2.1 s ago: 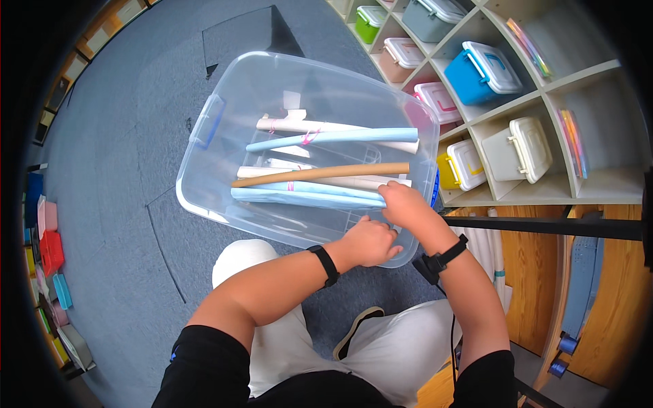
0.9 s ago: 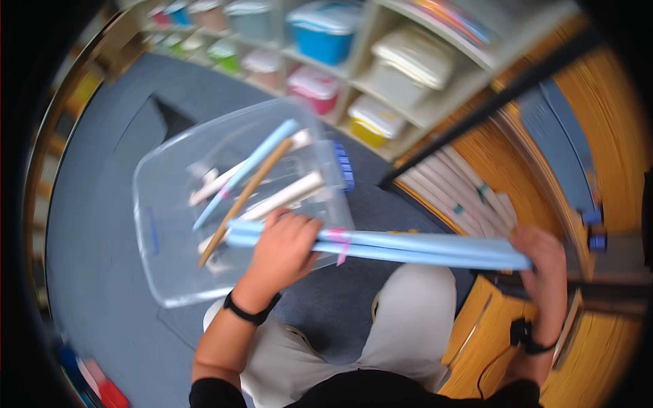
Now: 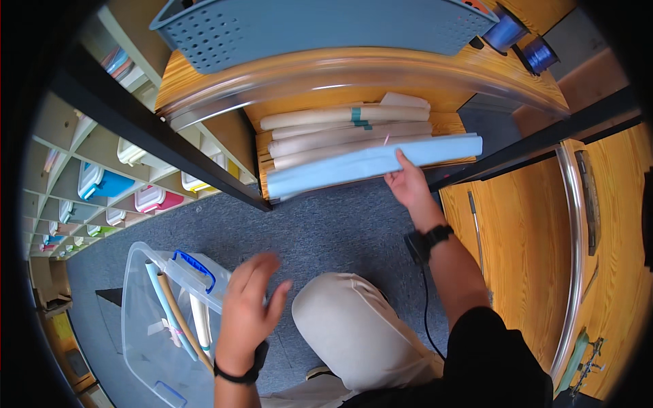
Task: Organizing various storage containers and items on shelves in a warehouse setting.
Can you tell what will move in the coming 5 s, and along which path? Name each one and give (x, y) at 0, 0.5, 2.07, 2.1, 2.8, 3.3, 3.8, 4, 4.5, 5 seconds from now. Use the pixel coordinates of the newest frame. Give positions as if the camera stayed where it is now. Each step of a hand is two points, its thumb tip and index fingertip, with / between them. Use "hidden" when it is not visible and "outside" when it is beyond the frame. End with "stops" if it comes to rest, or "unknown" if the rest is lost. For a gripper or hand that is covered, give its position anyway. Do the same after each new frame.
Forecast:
clear plastic storage bin with blue handles: (179, 321) (189, 330) (183, 357) (177, 364) outside (211, 381) stops
pair of light blue paper rolls: (374, 163) (340, 140) (364, 115) stops
bunch of brown, white and blue paper rolls: (182, 314) (182, 314) (182, 314) (182, 314) (239, 363) (289, 366) (273, 398) (237, 401) (173, 384) (348, 406)
left hand: (282, 285)/(271, 264) (229, 363)/(213, 352) (272, 375)/(248, 365) (275, 374)/(251, 364) (369, 388)/(360, 383) (320, 359)/(334, 355) outside/(330, 395) outside outside outside
right hand: (397, 151)/(393, 150) (358, 142)/(355, 147) (351, 183)/(350, 188) (347, 189)/(347, 194) (256, 346)/(246, 336) (331, 354)/(336, 336) outside/(332, 398) outside outside outside

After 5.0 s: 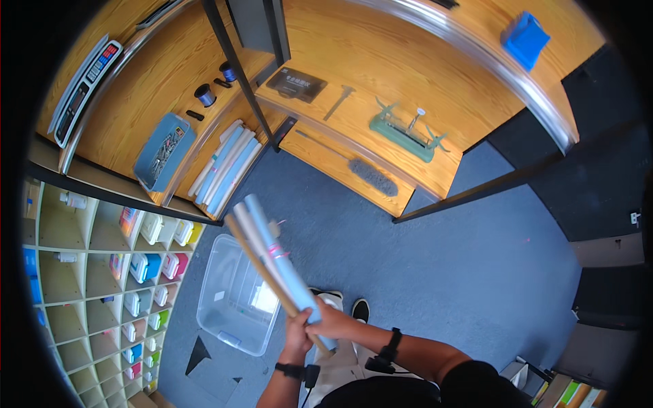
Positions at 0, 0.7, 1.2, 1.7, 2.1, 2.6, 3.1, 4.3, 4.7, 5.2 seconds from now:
clear plastic storage bin with blue handles: (238, 296) (238, 296) (238, 296) (238, 296) (238, 296) (238, 296) (238, 296) (263, 277) stops
bunch of brown, white and blue paper rolls: (279, 270) (296, 214) (236, 148) (194, 182) (193, 252) (297, 223) (353, 179) (369, 169) (363, 162) (363, 163)
left hand: (309, 311)/(307, 301) (339, 288)/(323, 273) (288, 247)/(254, 222) (217, 247)/(213, 211) (228, 263)/(224, 243) (291, 285)/(295, 280) (311, 312)/(299, 310) (308, 315)/(293, 314) (305, 319)/(291, 317) (304, 322)/(289, 319)
right hand: (307, 330)/(312, 300) (303, 275)/(322, 242) (250, 220)/(264, 175) (255, 250)/(239, 192) (249, 285)/(236, 242) (350, 252)/(343, 230) (388, 206)/(386, 191) (382, 193)/(384, 188) (385, 177)/(388, 175) (387, 179)/(389, 176)

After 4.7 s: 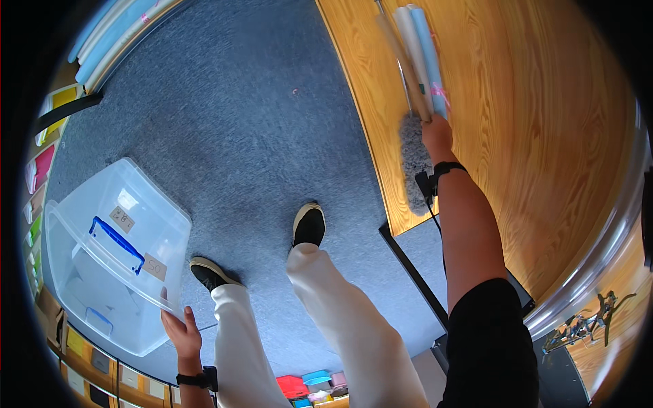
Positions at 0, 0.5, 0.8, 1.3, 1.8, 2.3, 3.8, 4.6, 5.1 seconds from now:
clear plastic storage bin with blue handles: (117, 255) (116, 267) (96, 298) (119, 302) (140, 368) outside outside outside outside
bunch of brown, white and blue paper rolls: (420, 76) (421, 78) (418, 100) stops
left hand: (186, 307)/(164, 292) (184, 315)/(162, 300) (213, 296)/(186, 288) (227, 326)/(211, 317) (245, 367)/(243, 362) (300, 376)/(308, 343) outside outside outside
right hand: (427, 122)/(431, 120) (426, 126)/(430, 122) (367, 165)/(366, 161) (224, 247)/(227, 240) (230, 281)/(227, 277) (301, 360)/(287, 347) outside outside outside

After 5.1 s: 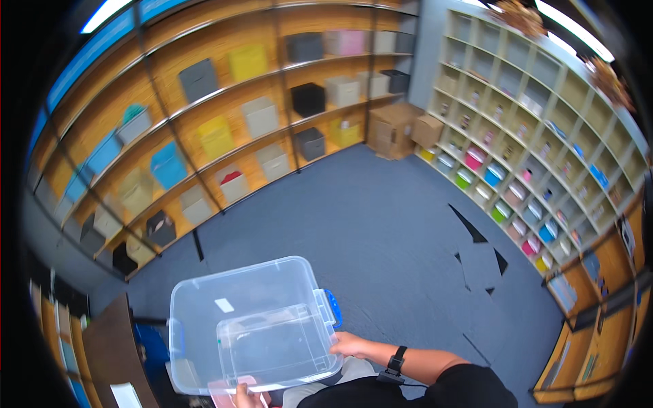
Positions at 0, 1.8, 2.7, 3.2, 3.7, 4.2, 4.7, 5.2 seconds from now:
clear plastic storage bin with blue handles: (255, 326) (221, 321) stops
left hand: (247, 369)/(248, 364) (279, 392)/(280, 388) (258, 360)/(259, 362) (275, 382)/(279, 384) (255, 392)/(253, 387) (267, 315)/(267, 316) (325, 299)/(319, 300) (355, 294)/(350, 292)
right hand: (330, 352)/(326, 346) (376, 351)/(379, 354) (396, 355)/(394, 358) (376, 299)/(376, 299) (358, 324)/(357, 326) (403, 376)/(397, 380) (409, 397)/(405, 398) (413, 401)/(408, 400)

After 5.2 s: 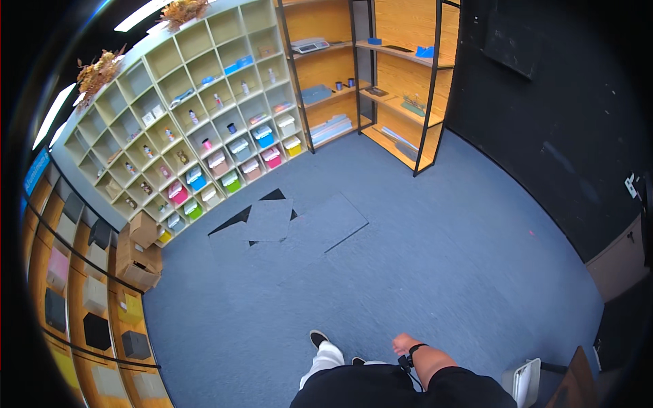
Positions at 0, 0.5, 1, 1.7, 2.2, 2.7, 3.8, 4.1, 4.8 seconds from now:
left hand: (277, 395)/(276, 398) (265, 345)/(265, 345) (260, 332)/(260, 331) (271, 367)/(271, 366) (354, 398)/(353, 397) (253, 376)/(254, 375) (216, 375)/(218, 376) (180, 349)/(182, 349) (161, 285)/(164, 289)
right hand: (393, 342)/(392, 346) (397, 320)/(396, 322) (398, 308)/(397, 311) (334, 242)/(334, 244) (324, 271)/(325, 272) (313, 259)/(317, 262) (185, 276)/(187, 279) (231, 260)/(231, 264) (186, 265)/(190, 267)

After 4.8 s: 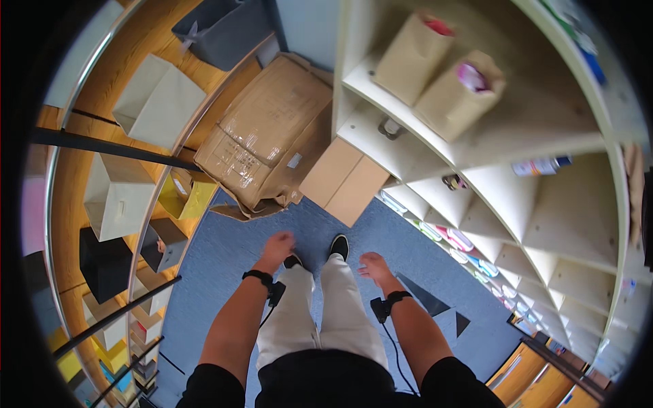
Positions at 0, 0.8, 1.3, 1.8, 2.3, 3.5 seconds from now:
small plain cardboard box: (344, 182) (339, 202) (297, 244) (281, 208) (272, 91) (281, 134)
left hand: (292, 238)/(290, 235) (289, 235)/(291, 230) (256, 318)/(264, 321) (252, 335)/(254, 322) (191, 143)/(201, 153) (296, 357)/(296, 356)
right hand: (360, 261)/(360, 259) (339, 271)/(341, 267) (325, 337)/(325, 327) (344, 329)/(341, 310) (265, 180)/(278, 167) (395, 272)/(396, 277)

